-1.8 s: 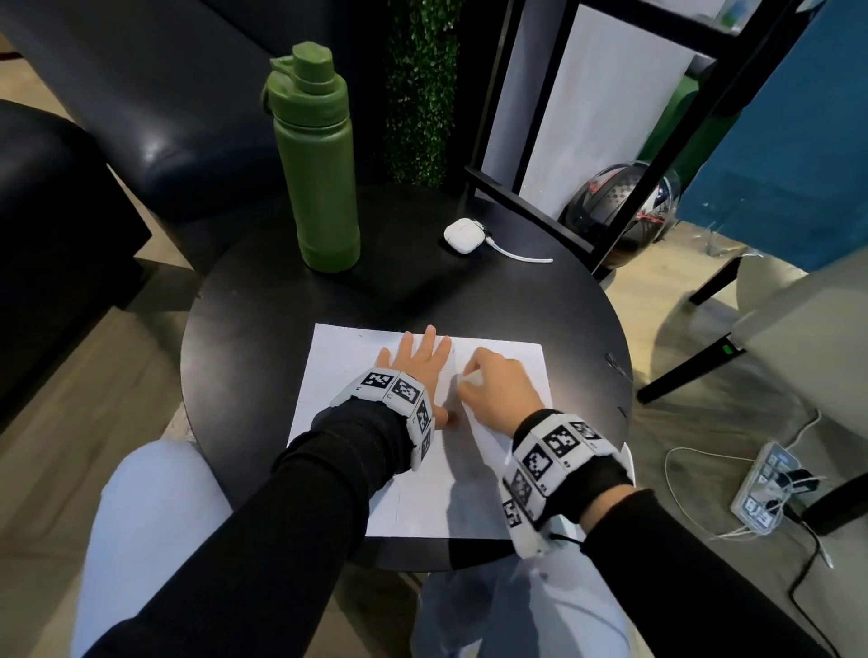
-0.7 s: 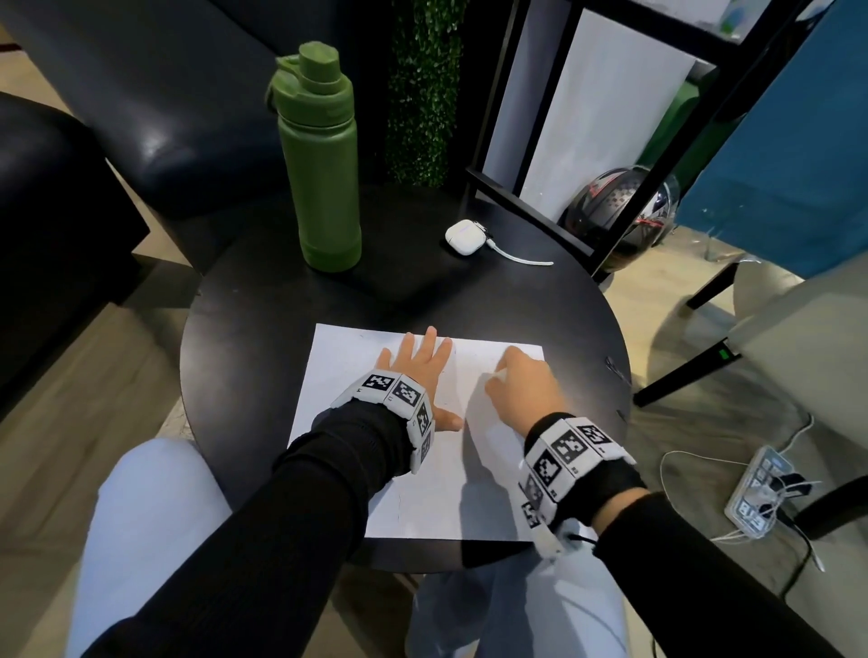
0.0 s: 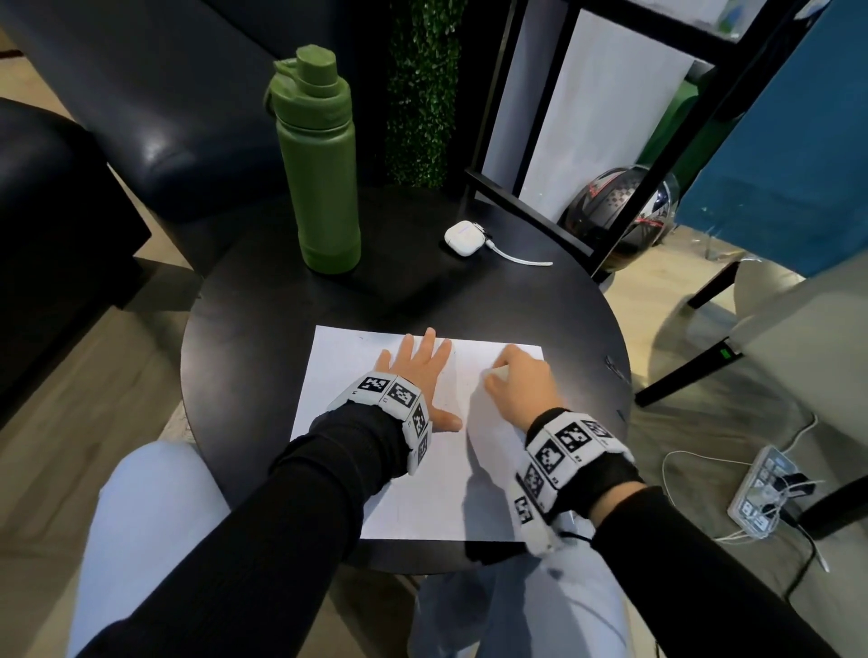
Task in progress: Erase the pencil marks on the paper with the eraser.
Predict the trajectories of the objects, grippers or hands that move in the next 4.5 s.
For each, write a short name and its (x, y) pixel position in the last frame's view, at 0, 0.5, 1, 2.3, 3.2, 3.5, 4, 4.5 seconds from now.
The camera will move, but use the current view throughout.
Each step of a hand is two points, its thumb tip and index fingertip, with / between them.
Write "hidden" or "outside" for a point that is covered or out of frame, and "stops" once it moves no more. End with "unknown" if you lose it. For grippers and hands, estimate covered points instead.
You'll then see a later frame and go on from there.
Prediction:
white paper sheet: (420, 429) (405, 419) stops
small white eraser: (496, 372) (503, 372) (492, 361) (500, 400) (509, 387) (490, 356) (493, 368) (494, 355)
left hand: (458, 420)/(448, 339) (482, 416)/(473, 340) (477, 416)/(470, 340) (486, 417)/(482, 344) (493, 432)/(475, 340) (490, 434)/(473, 340) (488, 432)/(474, 340) (507, 420)/(475, 338)
right hand: (494, 371)/(491, 373) (497, 372)/(490, 375) (494, 357)/(486, 363) (499, 392)/(486, 401) (507, 388)/(495, 387) (494, 356)/(484, 362) (496, 366)/(489, 374) (493, 356)/(479, 356)

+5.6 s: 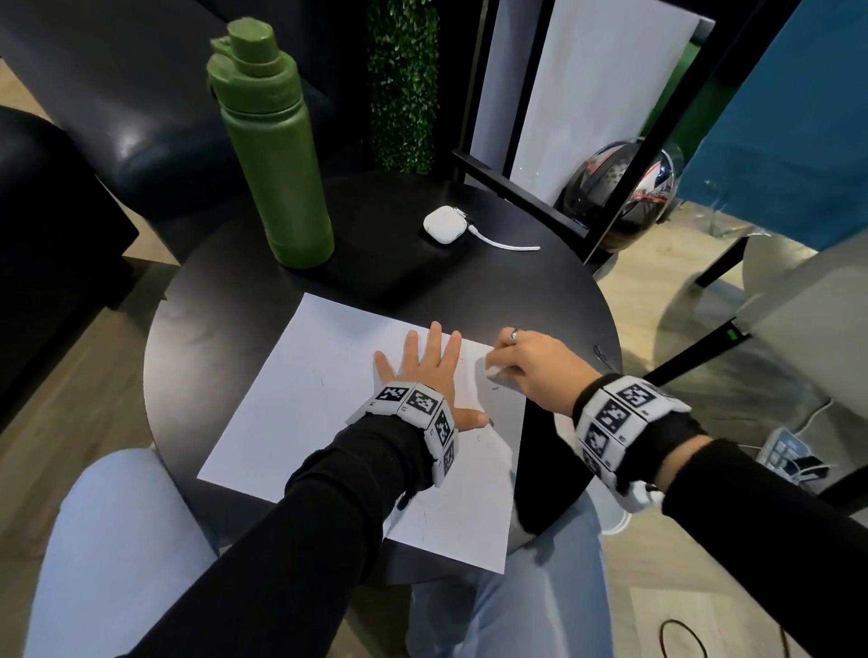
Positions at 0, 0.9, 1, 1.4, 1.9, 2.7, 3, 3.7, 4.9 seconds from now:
small white eraser: (495, 372) (501, 379) (495, 373) (486, 377) (479, 353) (495, 366) (492, 367) (534, 352) (479, 346)
left hand: (488, 416)/(454, 332) (489, 420)/(456, 333) (489, 419)/(456, 331) (489, 420)/(451, 331) (491, 420)/(454, 331) (491, 423)/(445, 328) (491, 423)/(445, 328) (489, 414)/(438, 330) (427, 443)/(448, 359)
right hand: (495, 372)/(491, 374) (498, 383)/(496, 384) (490, 370)/(485, 373) (486, 374)/(481, 377) (479, 353)/(474, 358) (494, 366)/(489, 369) (487, 368)/(487, 371) (523, 348)/(516, 353) (471, 343)/(467, 351)

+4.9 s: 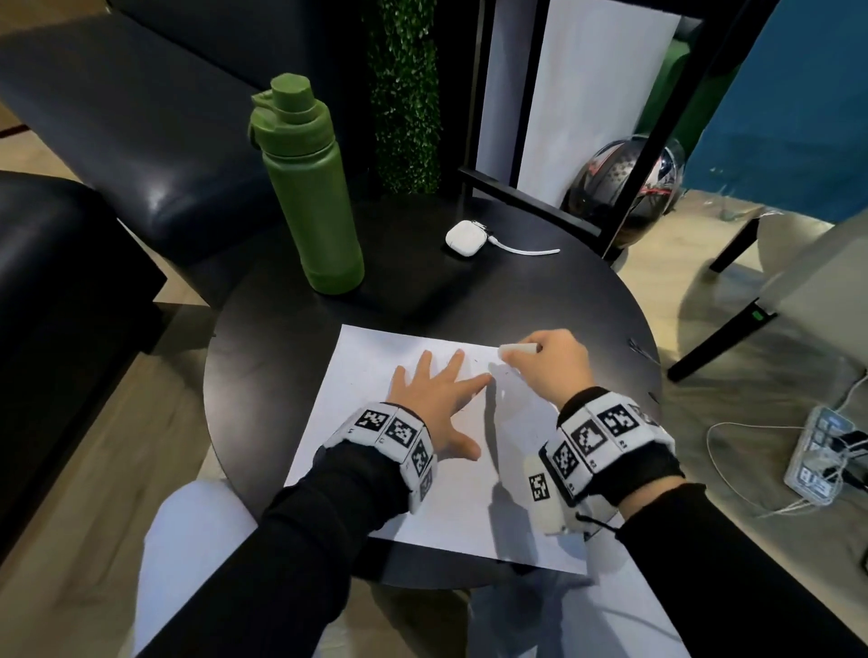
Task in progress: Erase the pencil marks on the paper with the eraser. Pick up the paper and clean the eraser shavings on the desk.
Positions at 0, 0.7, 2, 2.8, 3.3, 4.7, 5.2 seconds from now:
white paper sheet: (441, 441) (442, 441) (443, 439) (452, 443) (446, 434) (492, 248) (491, 282)
small white eraser: (518, 350) (512, 354) (497, 364) (577, 369) (566, 384) (632, 309) (602, 326)
left hand: (478, 449)/(487, 366) (472, 456)/(468, 350) (472, 457)/(472, 347) (341, 356)/(357, 339) (355, 441)/(312, 400) (341, 305)/(351, 280) (360, 332)/(369, 315)
right hand: (510, 348)/(506, 357) (508, 353)/(507, 359) (501, 363)/(504, 376) (550, 377)/(559, 376) (552, 385)/(542, 396) (640, 319)/(608, 289) (617, 336)/(589, 315)

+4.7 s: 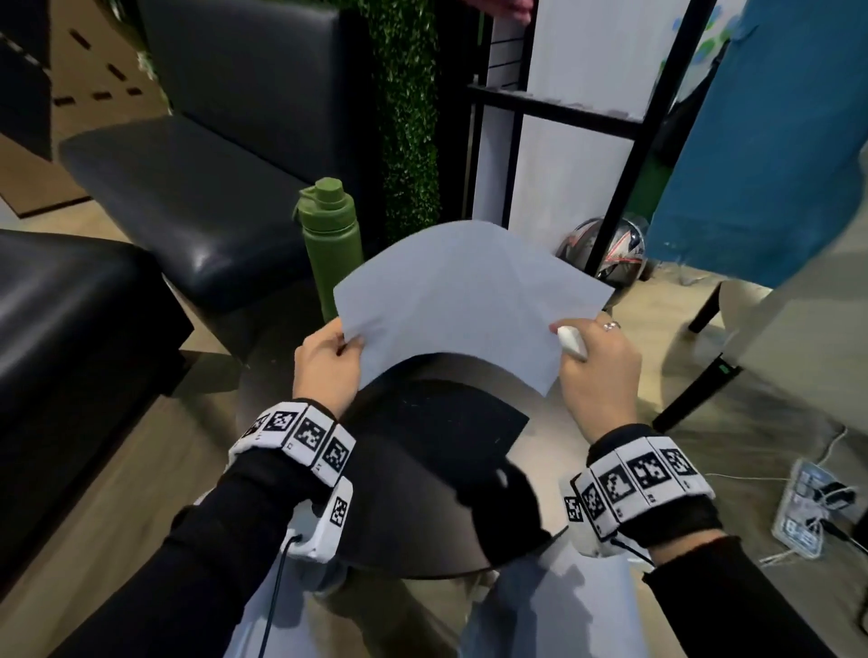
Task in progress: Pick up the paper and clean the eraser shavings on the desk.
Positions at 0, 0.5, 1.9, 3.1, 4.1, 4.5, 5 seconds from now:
white paper sheet: (468, 296) (470, 323) (437, 444) (433, 449) (439, 447) (437, 440) (445, 441)
small white eraser: (572, 342) (555, 357) hidden (395, 419) (450, 416) (512, 395) (400, 423)
left hand: (354, 337)/(363, 319) (368, 359)/(375, 348) (326, 439)/(341, 439) (340, 444)/(337, 436) (341, 442)/(339, 437) (340, 435)/(335, 417) (376, 449)/(359, 404)
right hand: (577, 348)/(555, 328) (566, 364)/(546, 349) (407, 411)/(403, 401) (363, 432)/(357, 415) (418, 419)/(412, 404) (491, 390)/(487, 401) (396, 425)/(388, 417)

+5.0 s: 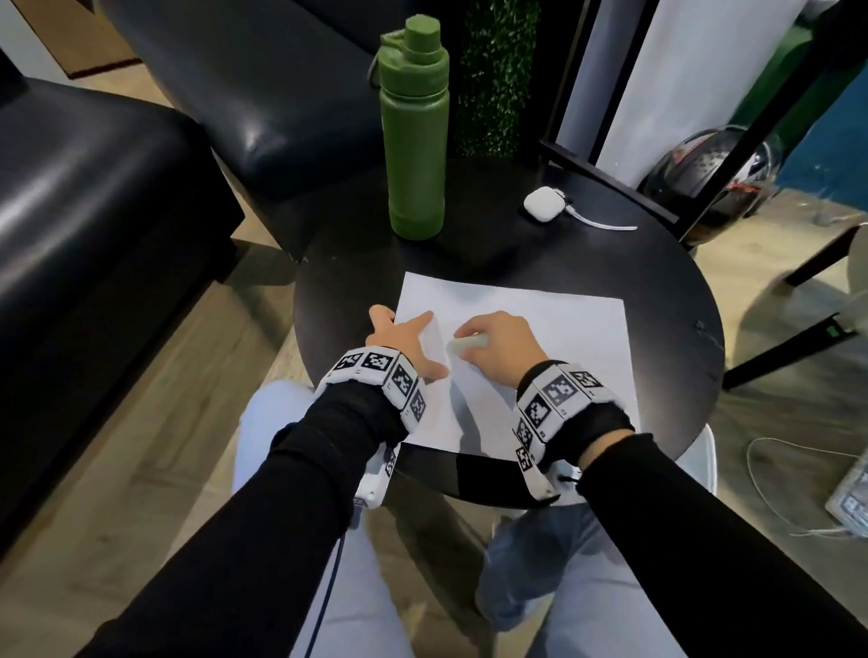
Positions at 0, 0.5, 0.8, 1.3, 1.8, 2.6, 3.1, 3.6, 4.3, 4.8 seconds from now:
white paper sheet: (515, 369) (514, 368) (513, 369) (513, 367) (506, 379) (508, 374) (496, 283) (509, 159) (378, 80) (421, 135)
small white eraser: (469, 343) (463, 360) (461, 364) (450, 343) (533, 340) (676, 334) (690, 301) (737, 213) (543, 226) (536, 232)
left hand: (441, 367)/(423, 317) (454, 385)/(426, 318) (452, 387)/(426, 318) (452, 384)/(425, 315) (430, 368)/(420, 311) (406, 354)/(392, 278) (395, 271)/(403, 262) (407, 184)/(401, 178) (335, 165)/(329, 169) (345, 177)/(334, 172)
right hand: (465, 345)/(456, 335) (468, 358)/(451, 353) (470, 361)/(456, 371) (458, 340)/(445, 342) (544, 301)/(545, 316) (695, 312)/(656, 326) (653, 281)/(629, 298) (690, 204)/(670, 212) (530, 246)/(543, 242) (629, 176)/(552, 169)

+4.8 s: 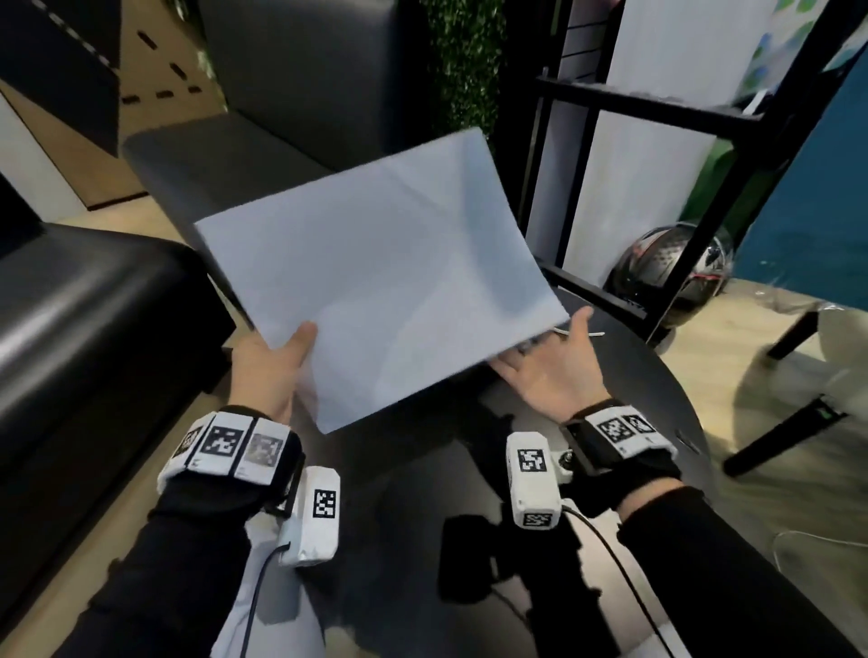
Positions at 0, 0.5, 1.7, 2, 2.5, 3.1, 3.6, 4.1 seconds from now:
white paper sheet: (384, 278) (310, 255) (279, 223) (303, 231) (313, 227) (329, 241) (354, 236) (302, 235)
left hand: (312, 322)/(304, 315) (239, 300)/(234, 293) (221, 287)/(214, 284) (246, 288)/(236, 284) (257, 291)/(248, 286) (278, 297)/(269, 292) (304, 288)/(292, 306) (251, 298)/(247, 289)
right hand: (581, 302)/(508, 300) (438, 408)/(451, 386) (511, 420)/(571, 403) (365, 483)/(396, 433) (404, 428)/(442, 397) (477, 387)/(527, 368) (562, 430)/(604, 405) (552, 491)/(588, 442)

